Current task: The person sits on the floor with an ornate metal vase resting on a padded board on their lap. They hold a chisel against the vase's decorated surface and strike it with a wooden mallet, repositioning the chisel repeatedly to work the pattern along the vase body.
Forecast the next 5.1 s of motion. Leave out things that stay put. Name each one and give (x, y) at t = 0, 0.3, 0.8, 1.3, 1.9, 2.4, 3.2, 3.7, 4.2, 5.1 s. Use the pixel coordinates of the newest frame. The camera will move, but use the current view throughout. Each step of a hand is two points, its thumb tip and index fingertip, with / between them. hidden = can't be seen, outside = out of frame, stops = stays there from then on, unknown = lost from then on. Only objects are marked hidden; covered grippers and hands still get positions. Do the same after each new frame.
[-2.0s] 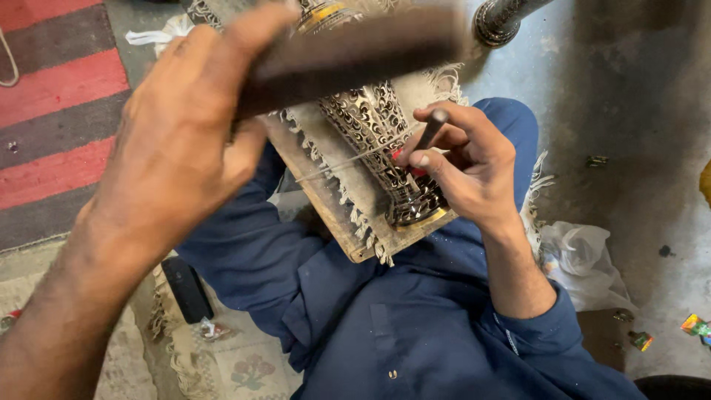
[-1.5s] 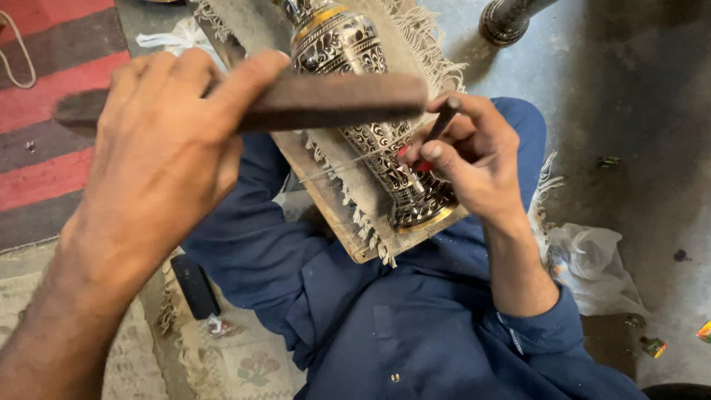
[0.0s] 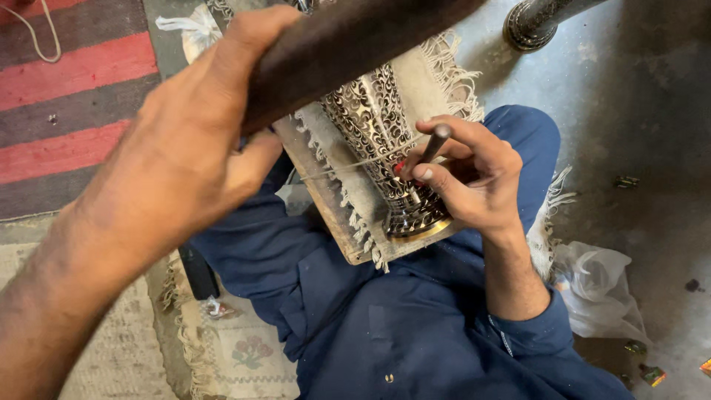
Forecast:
dark wooden mallet stick: (300, 64) (264, 97) (262, 79) (257, 95) (269, 177) (263, 189) (267, 194) (255, 198) (249, 187) (251, 174)
metal chisel: (429, 151) (428, 154) (435, 141) (434, 137) (559, 121) (628, 132) (422, 151) (410, 156) stops
ornate engraved metal vase: (364, 111) (364, 111) (364, 111) (364, 111) (364, 111) (365, 71) (353, 97) stops
left hand: (270, 131)/(285, 24) (257, 100)/(321, 43) (242, 84)/(313, 17) (249, 101)/(321, 33) (280, 199)/(262, 139) (479, 194)/(479, 188) (282, 208)/(266, 181) (267, 224)/(233, 170) (242, 188)/(250, 139) (245, 195)/(225, 138)
right hand: (419, 167)/(426, 126) (420, 169)/(423, 128) (425, 159)/(432, 113) (426, 157)/(432, 114) (555, 125)/(578, 97) (623, 136)/(670, 101) (417, 162)/(414, 125) (411, 162)/(410, 133) (411, 162)/(413, 128) (413, 166)/(405, 135)

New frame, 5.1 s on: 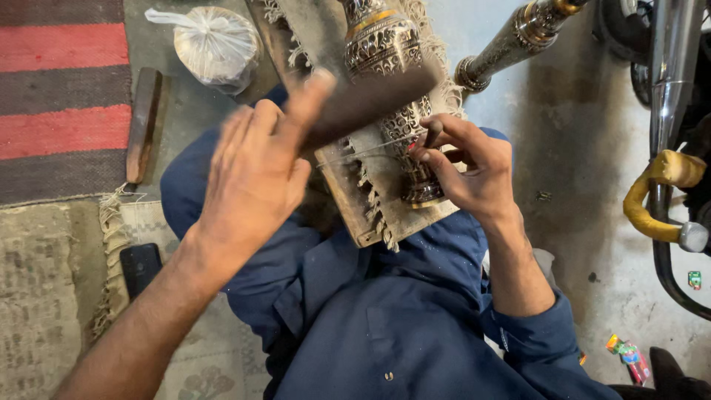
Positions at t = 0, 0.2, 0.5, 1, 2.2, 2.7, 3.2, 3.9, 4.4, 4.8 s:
dark wooden mallet stick: (322, 124) (317, 127) (294, 120) (314, 116) (365, 81) (322, 89) (363, 55) (302, 76) (364, 42) (390, 59)
metal chisel: (428, 142) (428, 141) (428, 144) (431, 141) (439, 142) (437, 146) (435, 147) (443, 131) (444, 135) (440, 138)
left hand: (293, 156)/(319, 81) (297, 156)/(325, 80) (272, 117)/(332, 65) (285, 126)/(348, 71) (326, 134)/(364, 41) (290, 92)/(360, 35) (336, 101)/(370, 5) (289, 83)/(363, 31) (343, 104)/(359, 9) (347, 101)/(395, 21)
right hand: (426, 151)/(428, 120) (427, 150)/(428, 119) (430, 151)/(430, 116) (426, 147)/(436, 116) (429, 152)/(444, 123) (430, 153)/(440, 122) (430, 155)/(438, 124) (438, 144)/(445, 113) (432, 149)/(447, 115) (429, 148)/(441, 117)

